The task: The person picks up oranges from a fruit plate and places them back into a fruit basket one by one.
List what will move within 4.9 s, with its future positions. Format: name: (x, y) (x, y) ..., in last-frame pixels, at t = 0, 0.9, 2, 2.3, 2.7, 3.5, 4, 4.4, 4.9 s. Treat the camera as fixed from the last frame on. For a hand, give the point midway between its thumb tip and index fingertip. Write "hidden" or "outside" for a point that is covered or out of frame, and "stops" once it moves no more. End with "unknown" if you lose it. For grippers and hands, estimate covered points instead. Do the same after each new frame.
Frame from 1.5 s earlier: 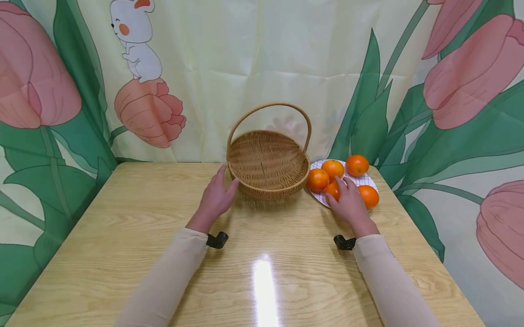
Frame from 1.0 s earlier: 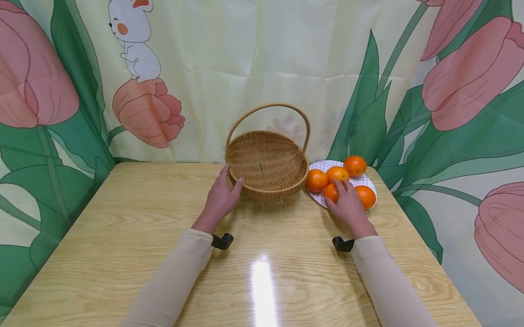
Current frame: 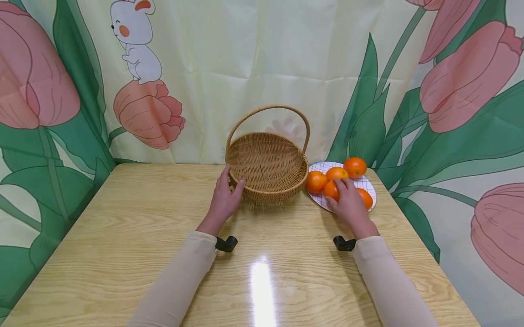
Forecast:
orange: (332, 191) (328, 175) (310, 165) (304, 164) (296, 163) (280, 168) (273, 174) (272, 181) (274, 186)
right hand: (334, 188) (329, 172) (308, 162) (303, 161) (294, 160) (278, 164) (272, 170) (270, 176) (270, 182)

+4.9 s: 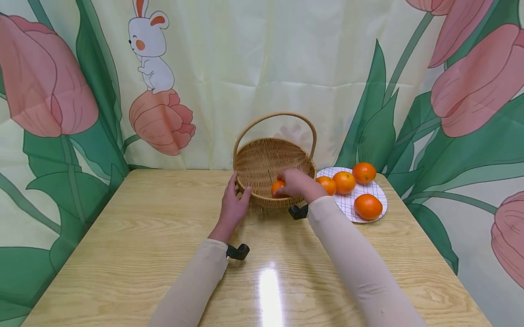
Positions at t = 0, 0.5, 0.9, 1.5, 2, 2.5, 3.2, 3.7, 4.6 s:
right hand: (278, 186) (279, 185) (284, 181) (297, 177) (314, 177) (327, 180) (343, 187) (352, 193) (361, 202)

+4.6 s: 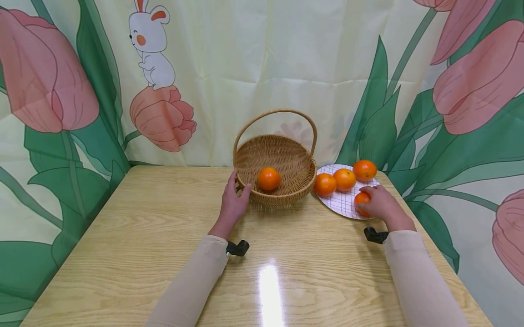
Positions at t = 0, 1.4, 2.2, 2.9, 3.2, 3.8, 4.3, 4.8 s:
orange: (365, 203) (349, 185) (338, 176) (327, 167) (321, 165) (308, 165) (300, 168) (294, 173)
right hand: (362, 200) (349, 187) (337, 174) (326, 164) (320, 162) (306, 163) (297, 168) (290, 173)

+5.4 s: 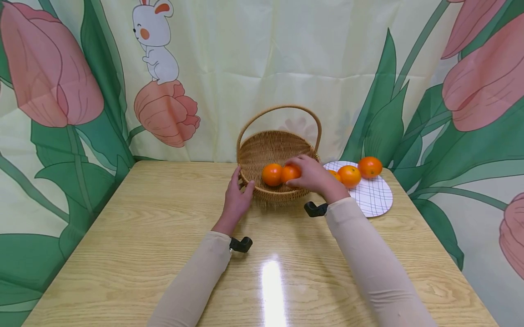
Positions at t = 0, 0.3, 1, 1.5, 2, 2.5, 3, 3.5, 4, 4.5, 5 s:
right hand: (289, 175) (286, 178) (284, 182) (291, 177) (303, 172) (316, 169) (330, 173) (331, 177) (329, 177) stops

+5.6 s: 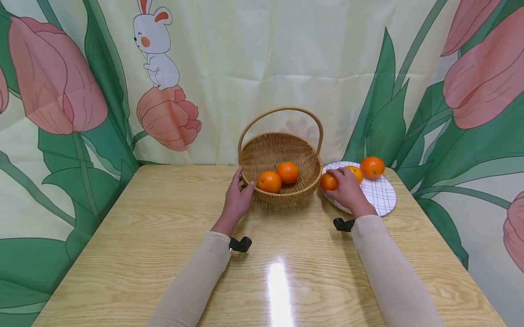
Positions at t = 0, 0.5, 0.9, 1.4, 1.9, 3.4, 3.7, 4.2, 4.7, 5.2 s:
orange: (329, 182) (332, 177) (334, 169) (333, 163) (325, 160) (299, 169) (296, 172) (293, 177) (292, 180) (287, 182)
right hand: (330, 181) (334, 176) (336, 168) (334, 161) (326, 159) (298, 168) (296, 172) (292, 176) stops

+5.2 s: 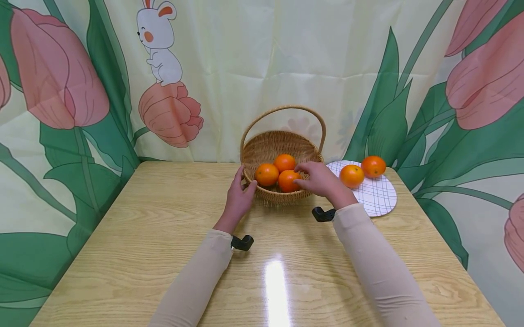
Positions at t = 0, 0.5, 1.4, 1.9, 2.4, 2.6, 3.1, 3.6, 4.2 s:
right hand: (297, 177) (303, 176) (321, 169) (329, 167) (336, 169) (339, 170) (343, 172) (347, 171) (348, 173)

